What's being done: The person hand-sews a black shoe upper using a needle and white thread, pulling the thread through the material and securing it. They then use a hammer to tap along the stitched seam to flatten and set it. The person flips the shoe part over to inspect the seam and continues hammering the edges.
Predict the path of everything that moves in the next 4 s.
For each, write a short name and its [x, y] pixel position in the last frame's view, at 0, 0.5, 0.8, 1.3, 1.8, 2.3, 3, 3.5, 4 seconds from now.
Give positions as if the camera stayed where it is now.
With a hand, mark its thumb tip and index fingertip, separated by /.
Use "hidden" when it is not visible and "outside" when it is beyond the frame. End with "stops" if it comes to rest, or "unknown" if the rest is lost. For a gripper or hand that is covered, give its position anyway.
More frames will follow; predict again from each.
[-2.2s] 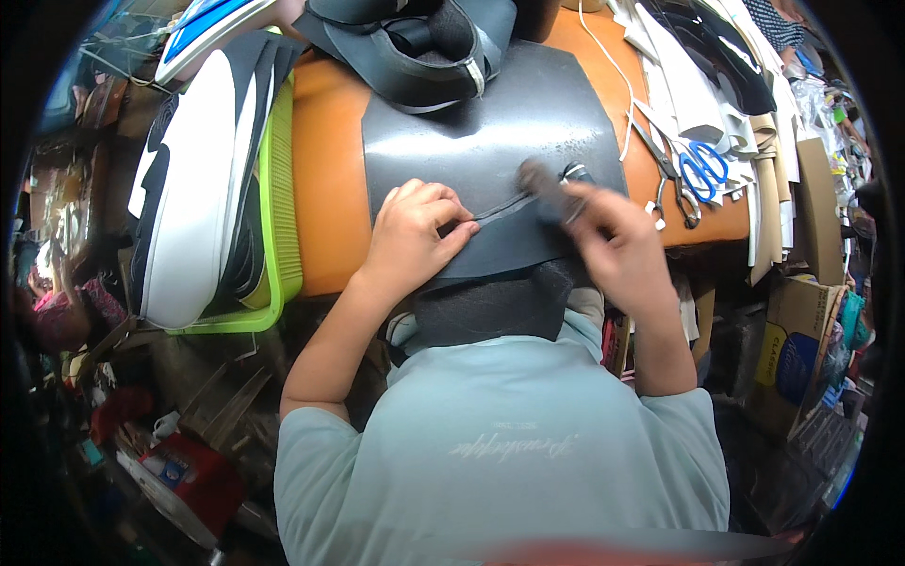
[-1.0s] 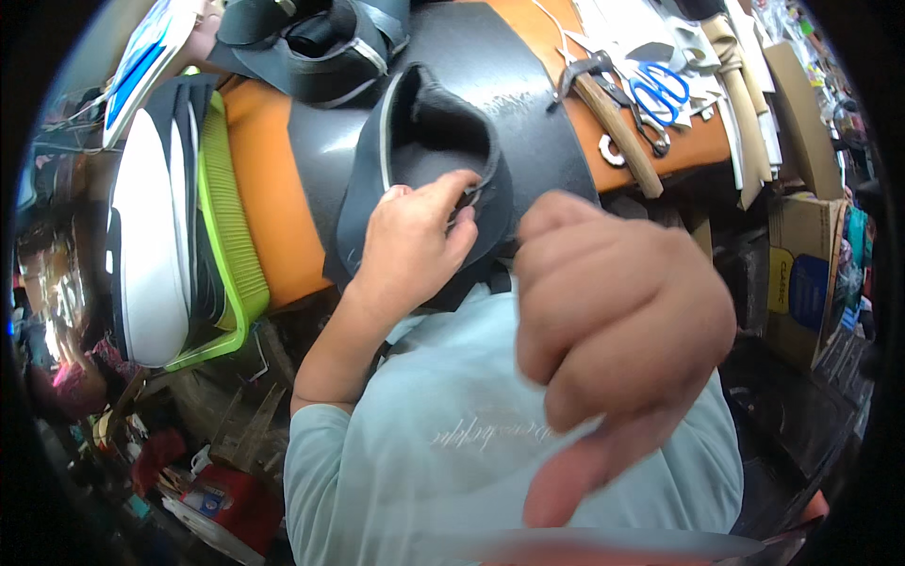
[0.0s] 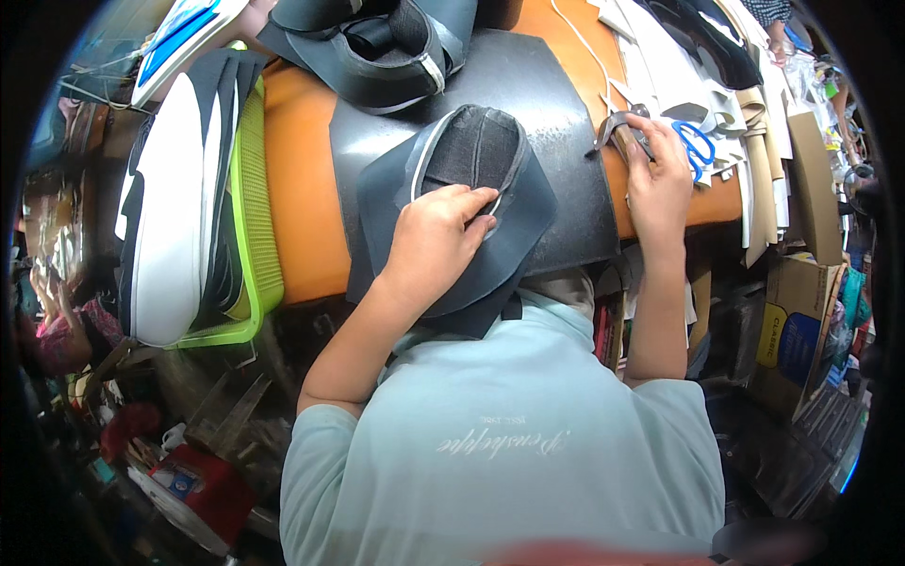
black shoe upper: [455, 212] [447, 209] stops
wooden-handled hammer: [636, 156] [637, 171] [538, 211] [536, 217] [536, 215] [525, 218] stops
left hand: [490, 219]/[490, 195] [485, 217]/[488, 181] [483, 211]/[476, 200] [480, 217]/[476, 216] [475, 214]/[473, 204] [471, 223]/[466, 223] [457, 235]/[460, 221] [453, 237]/[455, 226] [444, 240]/[446, 226]
right hand: [625, 152]/[626, 126] [623, 197]/[632, 155] [549, 233]/[535, 192] [540, 234]/[525, 195] [541, 235]/[527, 199] [538, 246]/[520, 207] [532, 251]/[517, 214] [521, 258]/[503, 220] [521, 250]/[505, 211]

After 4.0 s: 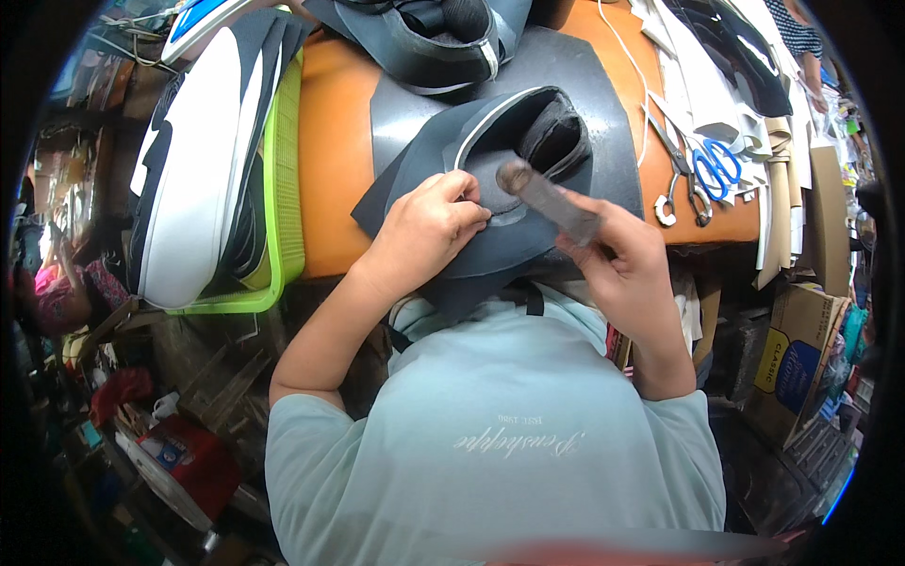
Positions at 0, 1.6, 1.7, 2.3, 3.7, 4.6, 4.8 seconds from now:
black shoe upper: [478, 194] [531, 171] [530, 171] [530, 171] [529, 183] stops
wooden-handled hammer: [563, 215] [606, 197] [612, 193] [602, 190] [610, 197] [582, 215] [572, 215]
left hand: [476, 228]/[480, 214] [544, 196]/[540, 187] [543, 196]/[541, 187] [543, 195]/[535, 182] [512, 215]/[513, 207] [498, 216]/[505, 209] [499, 216]/[503, 210]
right hand: [558, 245]/[548, 204] [596, 218]/[595, 180] [596, 215]/[595, 175] [587, 216]/[582, 184] [593, 227]/[587, 190] [579, 241]/[569, 203] [572, 240]/[562, 201]

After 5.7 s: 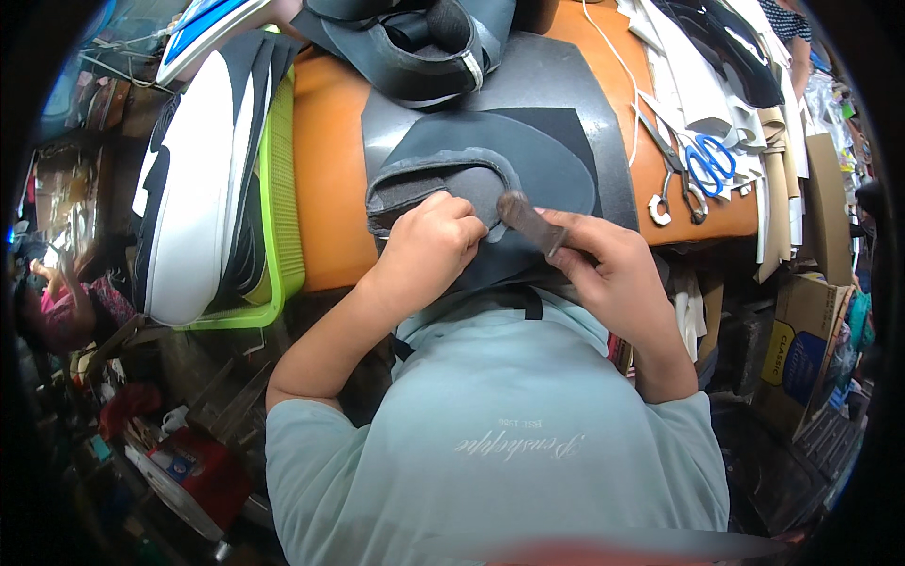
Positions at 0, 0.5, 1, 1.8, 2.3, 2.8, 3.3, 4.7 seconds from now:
black shoe upper: [484, 191] [479, 194] [474, 197] [469, 194] [461, 200] [514, 256] [513, 281] [548, 263]
wooden-handled hammer: [546, 235] [527, 243] [531, 240] [512, 256] [570, 198] [679, 184] stops
left hand: [469, 242]/[477, 234] [460, 245]/[474, 232] [451, 258]/[465, 249] [436, 266]/[445, 256] [431, 266]/[440, 248] [477, 309]/[509, 281] [500, 260]/[509, 238] [528, 238]/[534, 212]
right hand: [549, 255]/[538, 217] [537, 263]/[523, 221] [536, 263]/[521, 222] [528, 277]/[506, 238] [586, 223]/[576, 186] [600, 224]/[583, 190] [573, 273]/[566, 254] [612, 205]/[594, 184]

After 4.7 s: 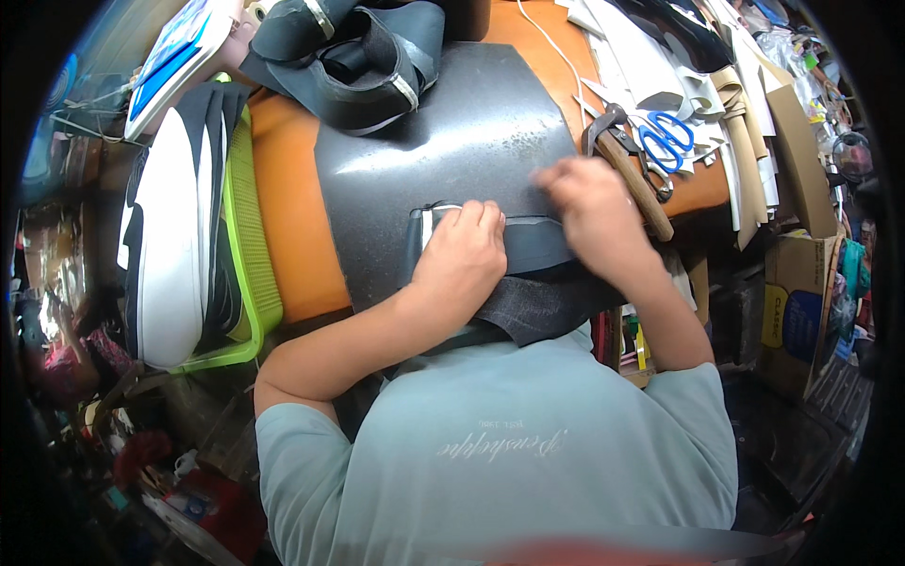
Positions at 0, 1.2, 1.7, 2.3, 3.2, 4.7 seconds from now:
black shoe upper: [512, 266] [511, 269] [508, 268] [497, 269] [490, 268] [478, 271]
wooden-handled hammer: [626, 167] [574, 211] [558, 227] [544, 232] [518, 234] [499, 230]
left hand: [488, 245]/[492, 218] [478, 269]/[493, 227] [476, 261]/[492, 228] [462, 224]/[473, 212] [438, 220]/[451, 198] [429, 227]/[439, 208]
right hand: [568, 199]/[547, 181] [578, 232]/[561, 186] [560, 247]/[560, 221] [552, 251]/[543, 226] [532, 246]/[514, 223] [512, 238]/[495, 215]

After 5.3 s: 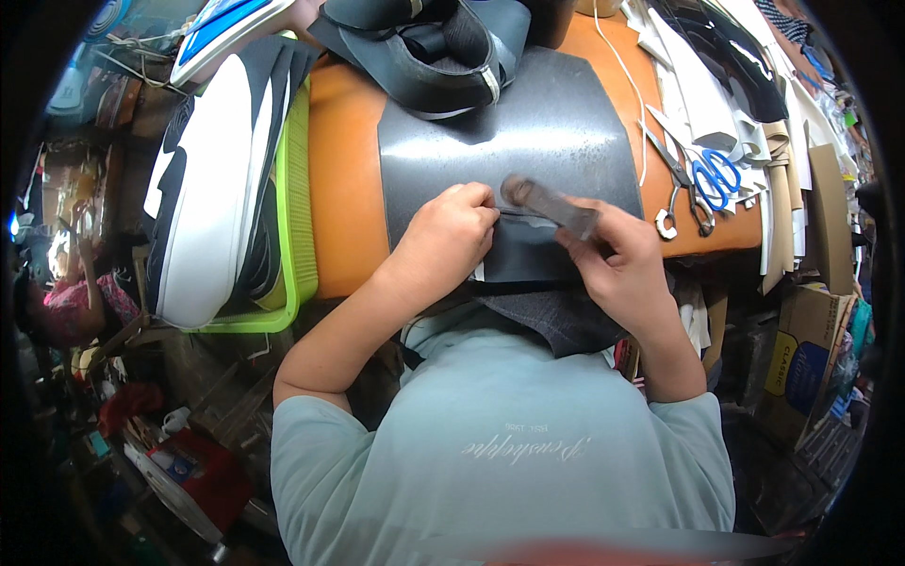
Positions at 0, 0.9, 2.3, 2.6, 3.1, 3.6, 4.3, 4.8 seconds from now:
black shoe upper: [530, 276] [560, 274] [577, 230] [587, 253] [568, 237] [530, 220] [532, 178] [586, 242]
wooden-handled hammer: [566, 219] [684, 168] [699, 170] stops
left hand: [487, 230]/[490, 220] [514, 262]/[518, 240] [508, 181]/[520, 175] [524, 207]/[531, 219] [509, 176]/[541, 180] [531, 183]/[537, 155] [498, 202]/[498, 146] [555, 270]/[581, 173]
right hand: [563, 242]/[550, 209] [676, 174]/[671, 146] [625, 158]/[621, 179] [660, 211]/[638, 194] [591, 163]/[584, 149] [519, 245]/[510, 222] [631, 213]/[637, 155] [561, 241]/[552, 210]

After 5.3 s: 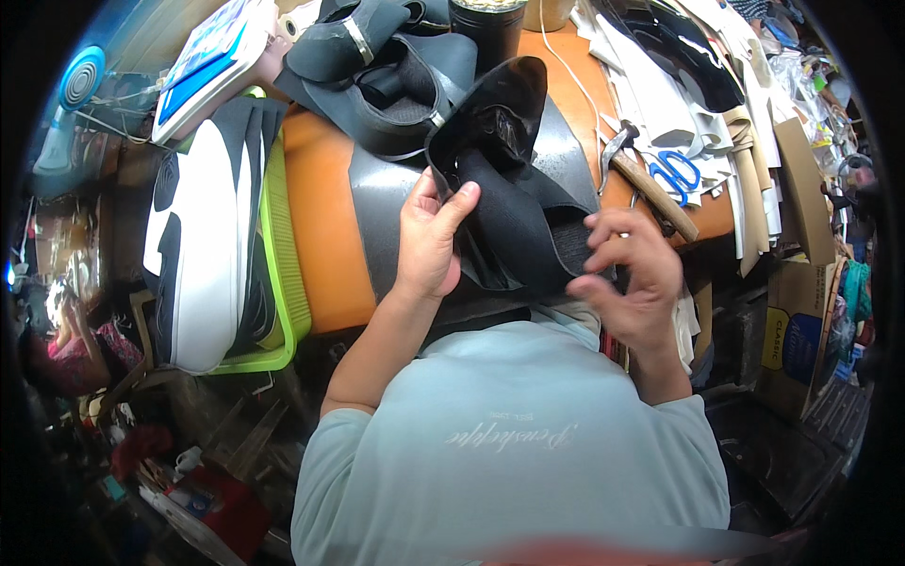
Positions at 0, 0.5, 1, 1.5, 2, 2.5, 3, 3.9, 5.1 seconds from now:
black shoe upper: [502, 191] [497, 218] [502, 229] [532, 193] [558, 184] [595, 217] [495, 256] [519, 276] [489, 231]
left hand: [474, 191]/[464, 156] [488, 232]/[497, 228] [464, 284]/[490, 205] [499, 198]/[488, 164] [524, 262]/[519, 234] [506, 263]/[499, 256] [412, 225]/[468, 205] [431, 266]/[464, 215] [451, 248]/[443, 181]
right hand: [570, 259]/[584, 243] [504, 252]/[490, 241] [622, 197]/[610, 175] [607, 234]/[558, 187] [592, 225]/[580, 182] [565, 277]/[534, 234] [524, 257]/[511, 200] [583, 252]/[606, 239] [540, 266]/[526, 268]

